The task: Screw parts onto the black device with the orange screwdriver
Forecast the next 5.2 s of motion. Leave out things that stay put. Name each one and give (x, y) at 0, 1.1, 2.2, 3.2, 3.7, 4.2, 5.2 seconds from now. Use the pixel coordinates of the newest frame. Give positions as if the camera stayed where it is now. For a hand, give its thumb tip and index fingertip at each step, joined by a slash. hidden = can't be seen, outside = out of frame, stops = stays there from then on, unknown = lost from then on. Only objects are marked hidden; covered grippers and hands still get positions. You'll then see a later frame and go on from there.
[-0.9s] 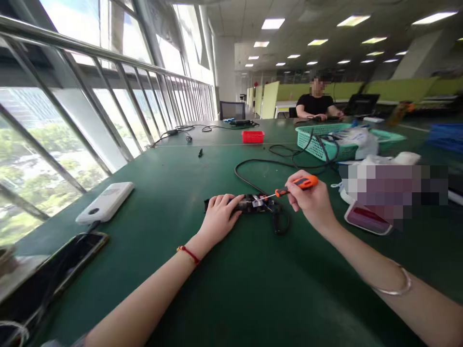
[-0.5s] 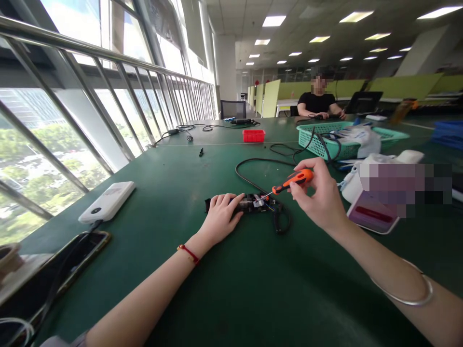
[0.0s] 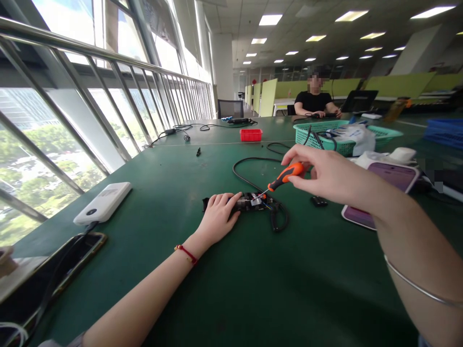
orange screwdriver: (283, 177) (283, 189) (285, 192) (283, 187) (283, 189) (283, 197) (304, 224)
right hand: (287, 181)/(285, 171) (281, 180)/(283, 182) (278, 189)/(279, 185) (281, 186)/(283, 175) (278, 183)/(281, 178) (288, 203)/(285, 188) (303, 225)/(296, 226)

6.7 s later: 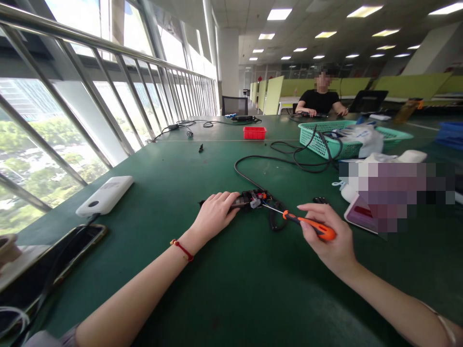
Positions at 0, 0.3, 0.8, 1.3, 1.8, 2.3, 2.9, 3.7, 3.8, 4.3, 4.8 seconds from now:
orange screwdriver: (304, 223) (286, 234) (280, 247) (279, 247) (290, 219) (283, 218) (284, 219) (287, 211) stops
black corded device: (242, 200) (235, 204) (154, 197) (135, 198) (202, 194) (234, 198) (235, 195) stops
small black screw: hidden hidden hidden hidden hidden (160, 200) (161, 198) (202, 194) (209, 193) (246, 189) (250, 191)
left hand: (238, 208)/(239, 198) (233, 214)/(233, 201) (158, 204)/(146, 199) (129, 207)/(126, 199) (196, 202)/(197, 191) (226, 200)/(227, 186) (159, 199)/(159, 199) (179, 202)/(183, 200) (193, 199)/(196, 202) (244, 192)/(247, 193) (247, 194)/(249, 194)
right hand: (302, 223)/(299, 213) (283, 247)/(271, 234) (278, 261)/(264, 250) (279, 260)/(265, 250) (283, 229)/(283, 213) (278, 230)/(277, 214) (279, 231)/(277, 216) (282, 219)/(280, 207) stops

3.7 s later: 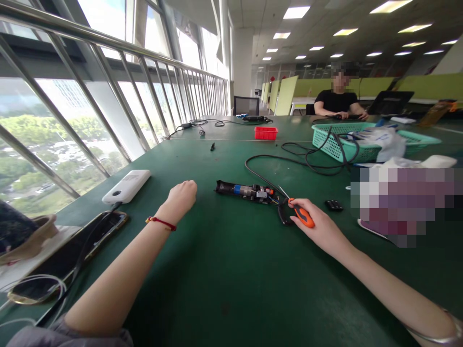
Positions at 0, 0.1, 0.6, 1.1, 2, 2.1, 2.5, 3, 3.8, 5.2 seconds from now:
orange screwdriver: (298, 210) (299, 210) (298, 212) (298, 212) (299, 213) (298, 213) (298, 213) (298, 213) (301, 211) (297, 183)
small black screw: (216, 188) (223, 188) (259, 185) (262, 188) hidden hidden hidden hidden hidden hidden
left hand: (193, 195)/(196, 194) (207, 193)/(209, 196) (256, 189)/(259, 190) (258, 191)/(260, 192) (268, 196)/(270, 196) (270, 196)/(268, 198) (270, 197)/(269, 199) (270, 197)/(270, 197) (258, 196)/(258, 179) (245, 199)/(247, 189)
right hand: (292, 218)/(291, 206) (293, 219)/(291, 207) (293, 222)/(291, 209) (293, 222)/(291, 209) (293, 221)/(291, 208) (293, 222)/(291, 208) (293, 222)/(290, 208) (293, 222)/(291, 208) (296, 219)/(293, 207) (297, 172)/(292, 183)

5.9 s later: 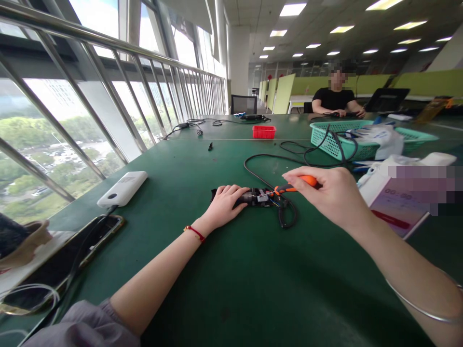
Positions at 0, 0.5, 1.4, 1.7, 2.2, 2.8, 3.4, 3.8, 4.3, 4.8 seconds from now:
orange screwdriver: (293, 187) (290, 186) (291, 184) (292, 188) (290, 184) (291, 190) (289, 187) (289, 187) (288, 187) (284, 181)
right hand: (290, 179)/(286, 181) (291, 179)/(285, 171) (293, 176)/(292, 173) (292, 178)/(297, 178) (292, 179)/(293, 159) (289, 182)/(289, 166) (291, 183)/(290, 165) (290, 182)/(289, 167) (290, 183)/(288, 169) (291, 186)/(285, 165)

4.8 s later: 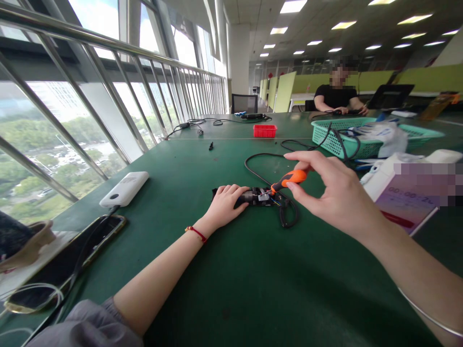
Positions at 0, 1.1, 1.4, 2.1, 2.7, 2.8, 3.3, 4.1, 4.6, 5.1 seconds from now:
orange screwdriver: (285, 180) (286, 179) (285, 180) (304, 224) (315, 220) (315, 219) (318, 221) (311, 220) (287, 245) (289, 245)
black corded device: (250, 197) (249, 197) (249, 197) (249, 196) (249, 198) (249, 197) (250, 197) (249, 197) (218, 203) (145, 191)
left hand: (247, 203)/(250, 190) (247, 204)/(250, 190) (247, 205)/(251, 189) (248, 201)/(249, 190) (248, 203)/(249, 192) (248, 202)/(248, 192) (248, 203)/(248, 193) (247, 204)/(246, 194) (219, 211)/(213, 211) (146, 199)/(138, 193)
right hand: (291, 185)/(285, 164) (293, 184)/(288, 163) (293, 186)/(287, 162) (303, 226)/(298, 225) (318, 218)/(312, 220) (318, 219)/(311, 220) (321, 220)/(314, 221) (314, 221)/(305, 217) (295, 256)/(278, 253) (295, 255)/(279, 252)

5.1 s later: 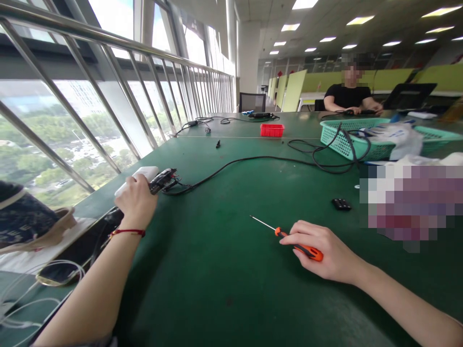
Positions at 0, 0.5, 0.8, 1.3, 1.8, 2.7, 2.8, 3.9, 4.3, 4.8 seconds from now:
orange screwdriver: (291, 241) (298, 224) (304, 214) (301, 215) (301, 215) (307, 218) (303, 222) (292, 229) (295, 230) (296, 230)
black corded device: (156, 184) (166, 175) (245, 194) (251, 190) (251, 190) (254, 191) (251, 189) (247, 189) stops
left hand: (156, 191)/(150, 186) (167, 180)/(160, 173) (245, 204)/(241, 190) (220, 183)/(221, 175) (175, 191)/(180, 191) (248, 201)/(254, 199) (249, 194)/(252, 194) (251, 193)/(254, 193) (259, 199)/(259, 198) (258, 200)/(262, 200)
right hand: (297, 250)/(281, 247) (299, 237)/(288, 226) (303, 224)/(294, 214) (300, 225)/(292, 216) (300, 225)/(293, 215) (306, 223)/(297, 219) (303, 228)/(292, 225) (295, 240)/(283, 234) (298, 239)/(284, 234) (300, 238)/(285, 233)

